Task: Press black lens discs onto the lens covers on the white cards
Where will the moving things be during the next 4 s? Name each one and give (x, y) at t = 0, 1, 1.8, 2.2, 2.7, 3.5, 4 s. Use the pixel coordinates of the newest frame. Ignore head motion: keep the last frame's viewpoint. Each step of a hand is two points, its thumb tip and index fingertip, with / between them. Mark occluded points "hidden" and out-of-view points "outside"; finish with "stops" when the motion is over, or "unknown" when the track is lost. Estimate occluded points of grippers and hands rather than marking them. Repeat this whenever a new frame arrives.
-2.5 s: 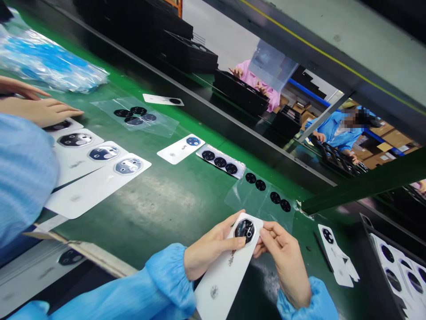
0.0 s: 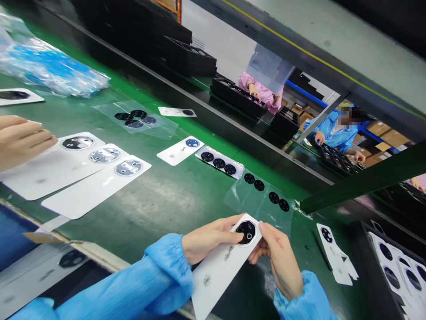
white card with black lens disc: (225, 265) (230, 260) (228, 257) (228, 260) (230, 260) (242, 253) (242, 254)
left hand: (252, 235)/(262, 232) (245, 244)/(242, 206) (243, 243)/(244, 209) (243, 245)/(243, 213) (251, 221)/(235, 227) (253, 235)/(249, 219) (250, 230)/(249, 219)
right hand: (259, 222)/(252, 239) (253, 229)/(249, 238) (249, 232)/(250, 239) (247, 231)/(251, 243) (250, 222)/(249, 233) (256, 227)/(255, 234) (253, 226)/(253, 233)

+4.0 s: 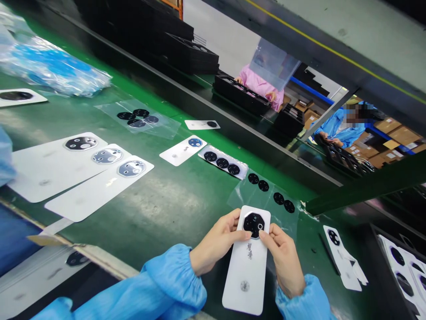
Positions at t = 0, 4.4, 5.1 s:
white card with lens cover: hidden outside (264, 293)
left hand: (256, 235)/(255, 223) outside/(200, 293) (244, 256)/(235, 255)

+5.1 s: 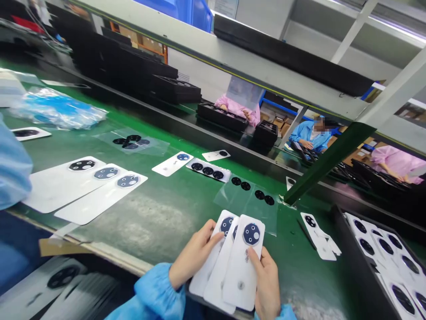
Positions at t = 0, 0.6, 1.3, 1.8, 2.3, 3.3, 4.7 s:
white card with lens cover: (212, 253) (188, 241) (193, 244) (199, 240) (199, 240) (199, 240) (195, 244)
white card with lens cover: hidden (249, 269) (256, 276) (256, 276) (256, 276) (257, 274) (257, 270)
white card with lens cover: (244, 261) (266, 277) (280, 282) (286, 287) (288, 287) (283, 285) (283, 282)
left hand: (224, 232)/(219, 236) (208, 261)/(212, 243) (226, 260)/(230, 250) (231, 244)/(234, 240) (231, 243)/(236, 238) (250, 254)/(261, 248) (200, 223)/(215, 222)
right hand: (251, 246)/(247, 242) (271, 258)/(267, 255) (284, 261)/(291, 248) (287, 269)/(282, 257) (289, 257)/(277, 249) (285, 257)/(277, 250) (266, 277)/(259, 264)

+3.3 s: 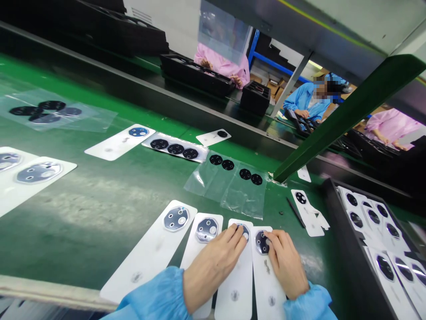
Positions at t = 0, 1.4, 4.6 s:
left hand: (228, 249)/(243, 238) (155, 224)/(179, 219) (297, 312)/outside
right hand: (271, 244)/(262, 236) (246, 277)/(237, 262) (308, 303)/(299, 303)

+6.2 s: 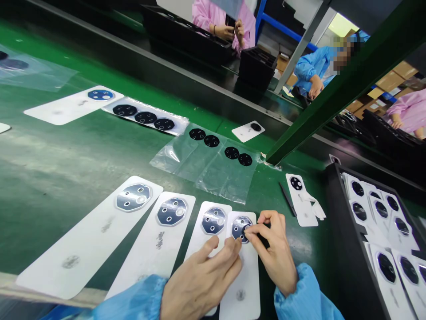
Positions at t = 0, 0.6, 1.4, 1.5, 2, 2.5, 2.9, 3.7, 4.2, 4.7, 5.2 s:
small black piece: (247, 230) (246, 234) (246, 234) (245, 233) (245, 236) (245, 234) (260, 221) (258, 223) (250, 225) (244, 227) (243, 228)
left hand: (230, 263)/(237, 256) (233, 267)/(239, 256) (233, 268)/(239, 256) (232, 268)/(239, 257) (232, 266)/(238, 256) (233, 266)/(239, 256) (232, 263)/(237, 258) (231, 255)/(236, 250) (224, 256)/(234, 249) stops
right hand: (254, 231)/(246, 234) (255, 234)/(243, 236) (256, 232)/(244, 237) (256, 233)/(244, 238) (255, 234)/(244, 239) (254, 234)/(245, 241) (261, 221)/(255, 226) (260, 226)/(260, 225) (250, 223)/(249, 227) (252, 223)/(242, 230) (253, 223)/(243, 231)

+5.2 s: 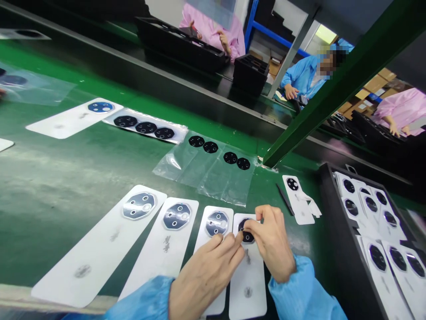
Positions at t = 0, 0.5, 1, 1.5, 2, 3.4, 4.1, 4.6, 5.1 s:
small black piece: (245, 228) (244, 229) (258, 218) (249, 232) (239, 230) (213, 231) (213, 231) (214, 231) (230, 212)
left hand: (229, 255)/(237, 250) (228, 256)/(235, 250) (230, 257)/(238, 248) (198, 265)/(210, 263) (198, 255)/(207, 255) (197, 254)/(207, 253) (201, 256)/(207, 253) (198, 255)/(207, 253) (192, 246)/(200, 247)
right hand: (254, 224)/(245, 231) (252, 223)/(244, 232) (259, 218)/(255, 222) (253, 229)/(251, 230) (240, 226)/(240, 226) (223, 224)/(214, 232) (221, 224)/(214, 235) (221, 224)/(215, 234) (228, 214)/(230, 214)

